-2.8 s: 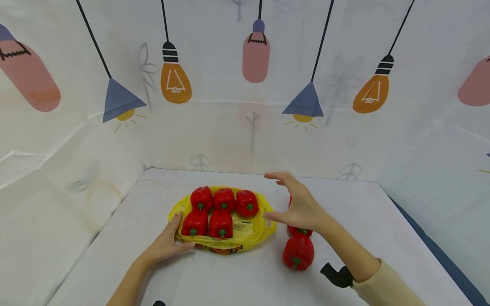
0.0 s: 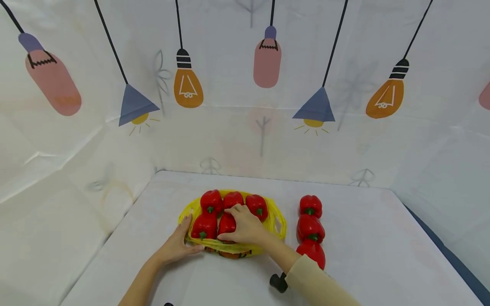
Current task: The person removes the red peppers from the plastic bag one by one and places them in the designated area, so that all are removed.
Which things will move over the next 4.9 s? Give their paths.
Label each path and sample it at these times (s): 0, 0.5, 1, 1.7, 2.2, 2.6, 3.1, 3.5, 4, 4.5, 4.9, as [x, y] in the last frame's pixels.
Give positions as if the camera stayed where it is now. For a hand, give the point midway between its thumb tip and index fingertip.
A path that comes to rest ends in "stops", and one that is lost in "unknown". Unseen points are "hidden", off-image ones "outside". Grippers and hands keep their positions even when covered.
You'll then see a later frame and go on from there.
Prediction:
red bell pepper: [228, 226] [227, 226] [231, 220] [237, 206] [244, 199] [257, 197] [275, 197] [286, 197] [301, 197] [320, 197] [336, 196]
right hand: [220, 227] [220, 231] [226, 221] [232, 207] [242, 200] [253, 198] [272, 198] [285, 199] [301, 198] [320, 197] [337, 197]

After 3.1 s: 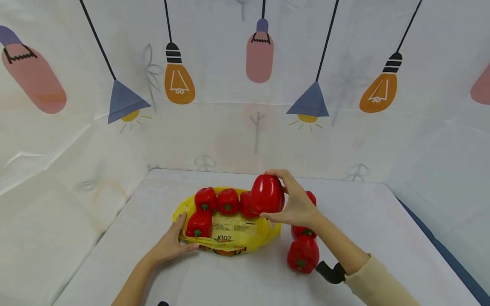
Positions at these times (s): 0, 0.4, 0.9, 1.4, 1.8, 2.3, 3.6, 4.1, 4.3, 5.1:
red bell pepper: [267, 195] [279, 195] [294, 194] [313, 194] [329, 192] [342, 194] [328, 208] stops
right hand: [265, 195] [278, 196] [295, 195] [314, 194] [331, 193] [342, 195] [328, 209] [330, 207] [331, 201] [322, 193]

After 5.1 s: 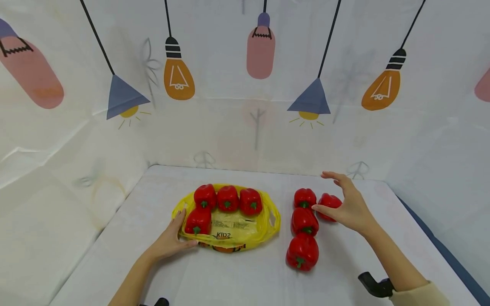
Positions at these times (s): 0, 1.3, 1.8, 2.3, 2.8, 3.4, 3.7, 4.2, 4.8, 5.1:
right hand: [322, 192] [273, 192] [258, 193] [245, 195] [227, 198] [212, 200] [206, 201] [198, 209] [189, 221] [189, 224]

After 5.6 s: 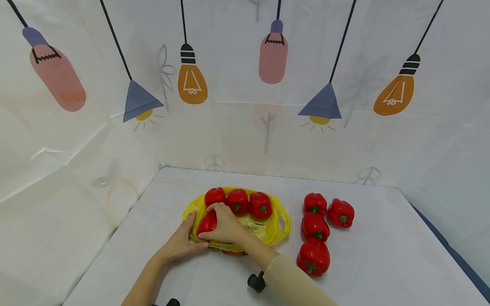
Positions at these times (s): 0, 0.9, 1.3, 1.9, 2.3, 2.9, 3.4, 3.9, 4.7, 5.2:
red bell pepper: [208, 223] [229, 197] [242, 196] [266, 193] [286, 197] [299, 202] [306, 207] [319, 211] [346, 220] [358, 227]
right hand: [201, 225] [225, 198] [237, 196] [265, 194] [284, 198] [299, 204] [306, 209] [319, 213] [345, 222] [356, 229]

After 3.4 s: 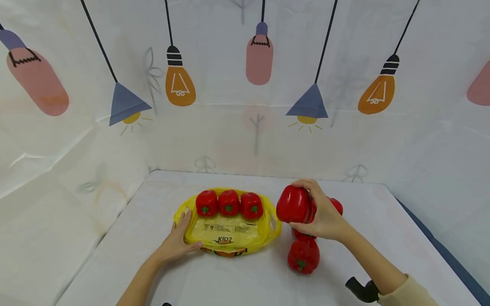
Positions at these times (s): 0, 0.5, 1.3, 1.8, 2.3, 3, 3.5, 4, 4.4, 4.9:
red bell pepper: [294, 205] [308, 207] [334, 214] [344, 221] [343, 231] [335, 232] stops
right hand: [295, 207] [307, 211] [333, 219] [344, 225] [341, 235] [331, 237] [329, 233] [330, 223] [323, 214] [307, 204]

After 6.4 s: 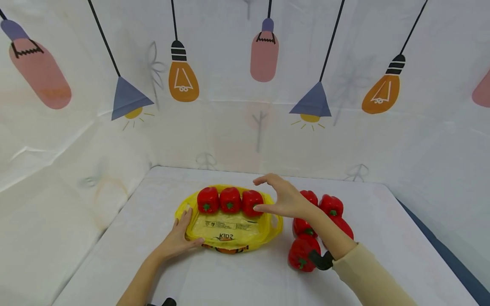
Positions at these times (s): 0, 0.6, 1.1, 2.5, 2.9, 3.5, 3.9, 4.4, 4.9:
red bell pepper: [253, 203] [253, 203] [253, 203] [250, 205] [249, 202] [256, 190] [263, 190] [274, 189] [285, 189]
right hand: [255, 198] [238, 198] [235, 195] [242, 207] [242, 202] [252, 190] [259, 189] [271, 188] [283, 189]

